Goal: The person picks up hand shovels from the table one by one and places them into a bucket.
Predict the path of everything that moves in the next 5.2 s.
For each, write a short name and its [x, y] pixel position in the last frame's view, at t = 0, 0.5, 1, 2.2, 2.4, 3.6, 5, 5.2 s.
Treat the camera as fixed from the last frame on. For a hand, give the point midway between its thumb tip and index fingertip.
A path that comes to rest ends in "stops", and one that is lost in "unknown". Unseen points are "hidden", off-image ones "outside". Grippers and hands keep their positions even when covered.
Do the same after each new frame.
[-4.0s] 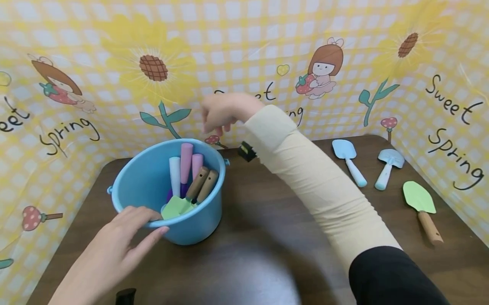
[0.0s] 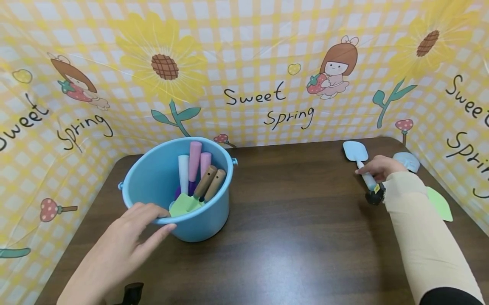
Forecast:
light blue square-bladed shovel: hidden hidden hidden [360, 161] [359, 161] [352, 157] [336, 147] [331, 144]

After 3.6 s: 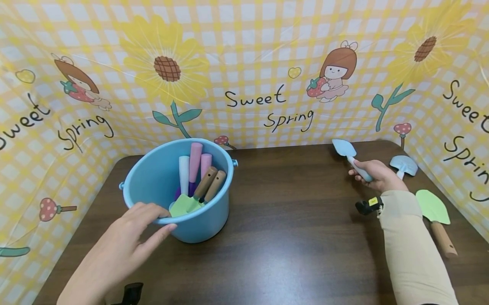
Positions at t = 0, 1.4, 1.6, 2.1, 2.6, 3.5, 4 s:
light blue square-bladed shovel: [351, 159] [335, 149] [330, 147] [322, 142] [314, 139] [286, 137] [269, 138]
right hand: [340, 163] [327, 157] [324, 155] [317, 152] [308, 149] [285, 150] [270, 149]

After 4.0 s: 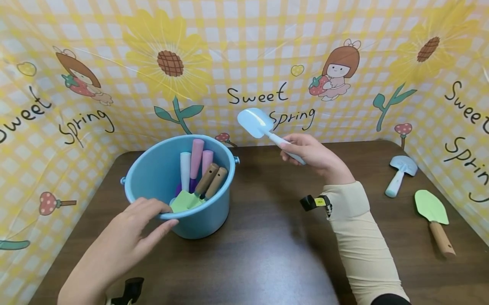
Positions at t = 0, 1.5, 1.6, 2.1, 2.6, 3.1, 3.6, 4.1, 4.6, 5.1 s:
light blue square-bladed shovel: [270, 136] [237, 148] [234, 148] [227, 150] [214, 152] [203, 153] [194, 159] [189, 165] [188, 174] [190, 184]
right hand: [272, 147] [244, 156] [242, 157] [234, 159] [224, 159] [213, 159] [206, 164] [200, 167] [191, 175] [191, 181]

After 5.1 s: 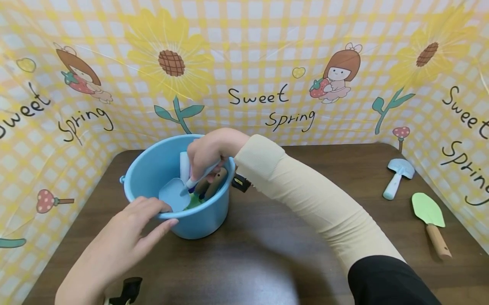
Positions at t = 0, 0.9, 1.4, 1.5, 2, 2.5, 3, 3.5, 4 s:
light blue square-bladed shovel: [190, 184] [198, 200] stops
right hand: [191, 182] [193, 190] [194, 188] [194, 187] [199, 174] [202, 167] [201, 159] [235, 155] [278, 157]

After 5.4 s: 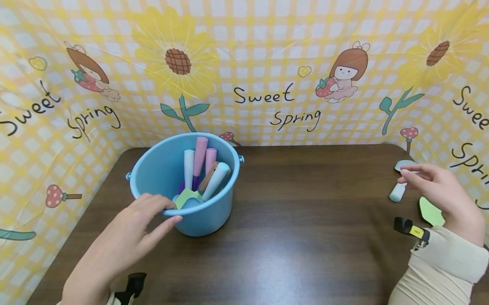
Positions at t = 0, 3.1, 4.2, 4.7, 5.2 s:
green pointed trowel with wooden handle: [434, 219] [420, 212] [431, 194] [419, 179] [400, 164]
right hand: [389, 169] [405, 219] [415, 202] [406, 188] [391, 175]

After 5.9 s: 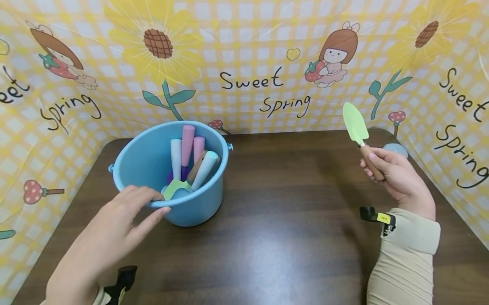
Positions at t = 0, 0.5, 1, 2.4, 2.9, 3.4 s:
green pointed trowel with wooden handle: [361, 141] [340, 140] [318, 143] [260, 146] [247, 146] [234, 143]
right hand: [354, 152] [333, 153] [314, 156] [264, 159] [251, 158] [243, 152]

